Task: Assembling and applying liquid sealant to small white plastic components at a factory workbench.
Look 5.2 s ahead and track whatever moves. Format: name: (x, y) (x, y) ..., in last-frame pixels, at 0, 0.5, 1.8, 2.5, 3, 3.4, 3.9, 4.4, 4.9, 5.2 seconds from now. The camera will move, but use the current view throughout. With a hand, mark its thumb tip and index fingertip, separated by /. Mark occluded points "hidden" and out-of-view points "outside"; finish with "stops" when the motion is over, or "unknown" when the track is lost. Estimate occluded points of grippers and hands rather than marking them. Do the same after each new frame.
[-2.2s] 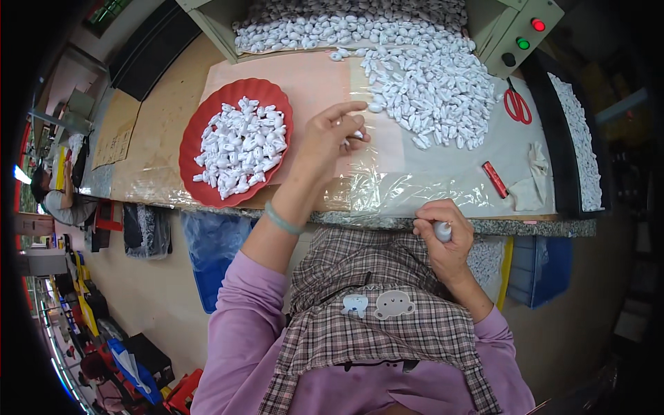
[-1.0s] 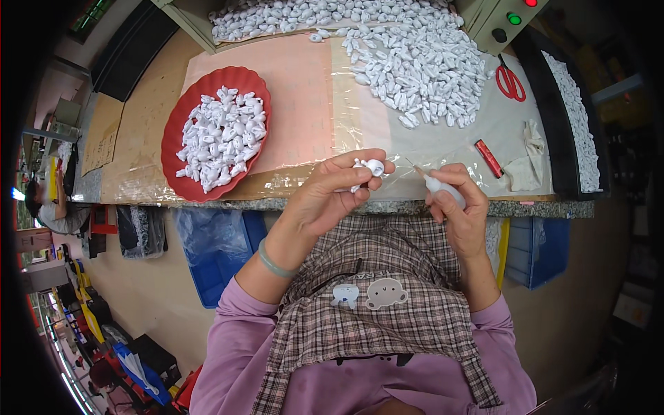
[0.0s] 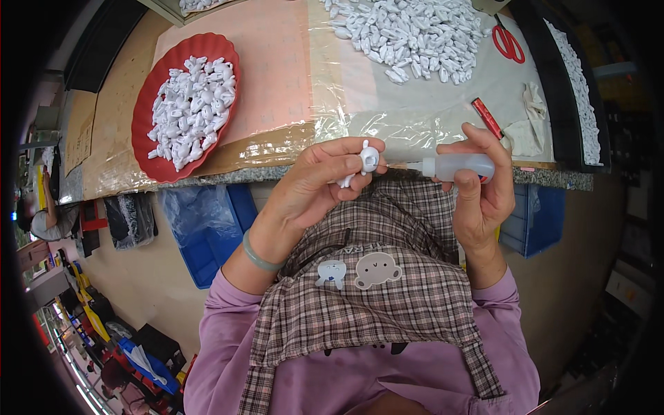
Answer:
translucent glue bottle with needle tip: (459, 167) (455, 170) (451, 181) (445, 181) (455, 145) (446, 161) (525, 153) (523, 170) (453, 195) (572, 175)
crumpled white rag: (529, 122) (529, 122) (529, 122) (529, 122) (529, 122) (529, 122) (533, 119) (498, 129) (446, 147) (507, 133)
bunch of white plastic parts: (364, 162) (366, 165) (365, 165) (359, 161) (358, 159) (349, 163) (365, 163) (408, 162) (409, 174) (410, 172)
left hand: (358, 158)/(378, 143) (358, 160)/(381, 147) (363, 157)/(374, 151) (358, 156)/(367, 146) (353, 151)/(370, 145) (344, 156)/(361, 147) (359, 156)/(376, 147) (406, 157)/(421, 151) (413, 169)/(427, 160) (409, 168)/(422, 160)
right hand: (461, 169)/(467, 128) (454, 173)/(459, 134) (435, 191)/(462, 152) (426, 190)/(455, 154) (442, 147)/(456, 123) (427, 169)/(438, 147) (519, 146)/(526, 142) (506, 146)/(512, 145) (434, 178)/(442, 172) (557, 141)/(562, 142)

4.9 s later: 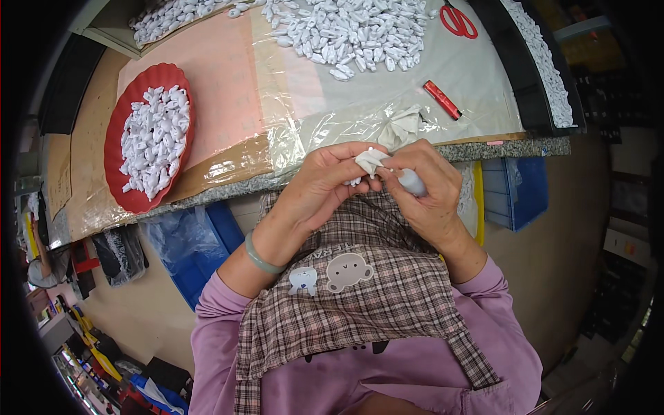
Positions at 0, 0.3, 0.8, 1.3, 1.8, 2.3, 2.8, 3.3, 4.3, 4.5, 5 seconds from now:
translucent glue bottle with needle tip: (411, 182) (536, 138) (466, 84) (361, 86) (352, 84) (361, 96) (367, 158) (373, 170) (376, 186) (375, 202) (372, 209)
crumpled white rag: (394, 135) (457, 109) (487, 88) stops
bunch of white plastic parts: (363, 168) (364, 166) (328, 165) (297, 165) (285, 163) (288, 164) (302, 167) (306, 178) (309, 182) (308, 188) (310, 195)
small tapered white plastic piece: hidden hidden hidden (333, 84) (328, 94) (334, 100) (325, 163) (333, 173) (337, 176) (337, 187) (334, 192)
left hand: (366, 162)/(381, 151) (360, 163)/(375, 152) (322, 162)/(337, 149) (290, 164)/(305, 148) (277, 161)/(292, 145) (279, 163)/(297, 145) (306, 172)/(316, 152) (323, 184)/(327, 162) (331, 189)/(332, 165) (330, 196)/(334, 173) (331, 203)/(333, 180)
right hand: (389, 168)/(394, 161) (514, 106)/(520, 106) (442, 80)/(442, 60) (350, 85)/(347, 75) (338, 91)/(339, 81) (340, 108)/(342, 96) (331, 162)/(333, 154) (337, 173)/(339, 166) (339, 179)/(345, 170) (337, 193)/(345, 183) (337, 194)/(344, 187)

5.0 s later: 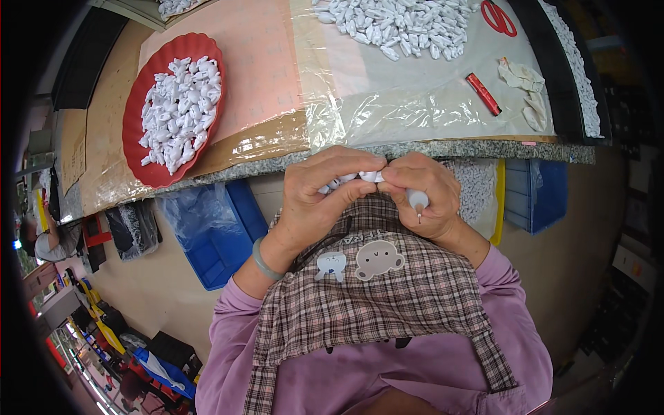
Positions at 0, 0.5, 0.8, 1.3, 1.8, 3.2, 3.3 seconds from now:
translucent glue bottle with needle tip: (417, 199) (410, 166) (423, 165) (420, 165) (427, 164) (468, 140) (469, 141)
bunch of white plastic parts: (353, 178) (315, 144) (167, 109) hidden hidden hidden hidden
small tapered white plastic piece: (379, 177) (353, 140) hidden hidden hidden hidden hidden
rounded white plastic shell: hidden hidden hidden hidden (327, 20) (372, 144) (372, 145)
left hand: (374, 189)/(378, 165) (329, 148)/(330, 121) (177, 106)/(171, 88) (293, 18)/(295, 3) (324, 24)/(329, 14) (360, 147)/(375, 124) (361, 147)/(375, 125)
right hand: (380, 180)/(391, 174) (377, 161)/(378, 143) (393, 158)/(396, 146) (390, 161)/(394, 150) (400, 159)/(403, 148) (481, 134)/(474, 91) (482, 139)/(475, 93)

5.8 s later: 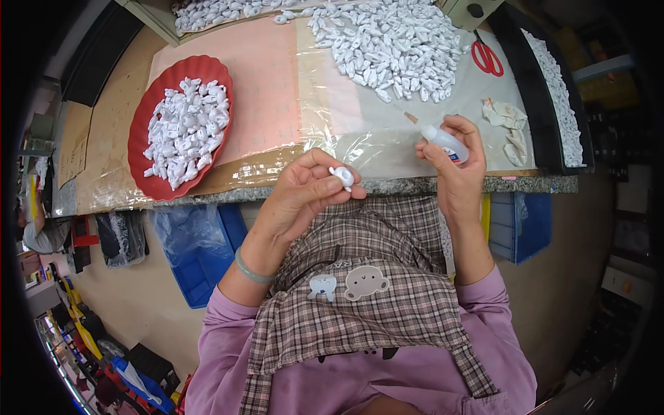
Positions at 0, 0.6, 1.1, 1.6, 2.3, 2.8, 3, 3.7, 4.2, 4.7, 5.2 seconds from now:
translucent glue bottle with needle tip: (447, 144) (392, 97) (410, 136) (405, 177) (402, 198) (404, 205) (403, 221) (401, 229) (399, 227) (407, 191) (408, 188)
rounded white plastic shell: (343, 177) (332, 175) (334, 172) (347, 178) (355, 190) (357, 192) (360, 194) (364, 202) (364, 202) (357, 188) (360, 198)
small tapered white plastic piece: hidden hidden (379, 139) (364, 179) (365, 192) (367, 194) (368, 198) (371, 205) (370, 203) (371, 188) (369, 192)
left hand: (338, 177)/(341, 167) (323, 176)/(330, 164) (327, 176)/(336, 158) (341, 183)/(350, 164) (352, 201)/(356, 178) (355, 204)/(361, 181) (358, 206)/(364, 183) (357, 206)/(365, 189) (355, 205)/(363, 191) (355, 194)/(356, 171) (356, 192)/(363, 183)
right hand: (429, 144)/(443, 119) (393, 104)/(391, 88) (385, 135)/(377, 133) (372, 178)/(370, 171) (369, 194)/(371, 187) (369, 197)/(375, 190) (369, 205)/(378, 197) (366, 212)/(379, 203) (365, 210)/(379, 201) (372, 189)/(377, 180) (377, 186)/(378, 183)

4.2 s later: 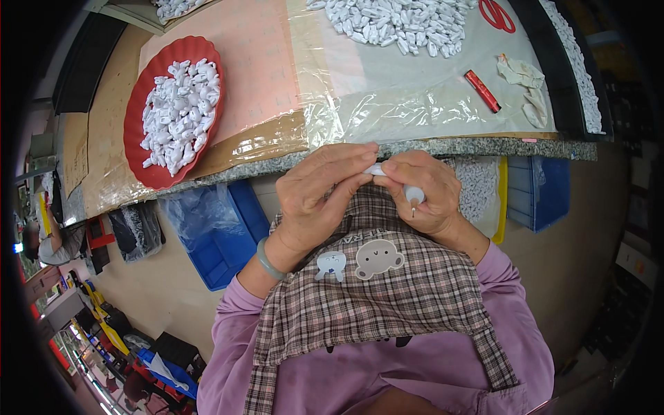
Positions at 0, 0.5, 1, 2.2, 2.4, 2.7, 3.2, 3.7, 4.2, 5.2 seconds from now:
translucent glue bottle with needle tip: (414, 195) (420, 154) (421, 151) (430, 141) (429, 141) (428, 148) (429, 150) (429, 144) (445, 135) (456, 143)
rounded white plastic shell: (372, 169) (364, 154) (368, 165) hidden hidden hidden hidden hidden hidden hidden
small tapered white plastic piece: (380, 170) (380, 153) (378, 158) hidden hidden hidden hidden hidden hidden hidden
rounded white plastic shell: hidden hidden hidden hidden hidden hidden outside (303, 3) (343, 118) (363, 140)
left hand: (364, 172)/(370, 157) (363, 161)/(362, 135) (363, 159)/(370, 148) (175, 111)/(166, 92) (217, 57)/(211, 34) outside outside (305, 5)/outside (335, 118)/(344, 102) (352, 146)/(369, 123)
right hand: (375, 177)/(390, 167) (381, 154)/(386, 144) (387, 150)/(387, 147) (403, 134)/(399, 131) (401, 135)/(397, 131) (400, 144)/(395, 137) (399, 149)/(398, 143) (417, 145)/(418, 121) (439, 134)/(437, 117) (465, 148)/(461, 104)

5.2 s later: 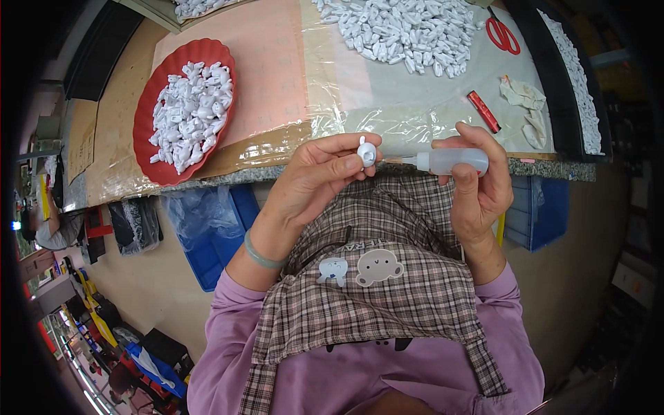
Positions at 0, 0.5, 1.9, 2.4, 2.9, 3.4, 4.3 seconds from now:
translucent glue bottle with needle tip: (453, 161) (447, 160) (446, 164) (453, 115) (421, 71) (423, 84) (425, 152)
rounded white plastic shell: (366, 154) (369, 157) (361, 153) (354, 156) (350, 154) (351, 155) (358, 157)
left hand: (356, 159)/(373, 138) (359, 163)/(377, 143) (357, 158)/(362, 142) (349, 158)/(357, 145) (343, 159)/(353, 144) (342, 158)/(355, 142) (352, 164)/(362, 144)
right hand: (461, 166)/(461, 124) (453, 165)/(454, 126) (442, 169)/(455, 136) (440, 114)/(444, 93) (415, 75)/(419, 61) (421, 85)/(417, 73) (388, 160)/(389, 148)

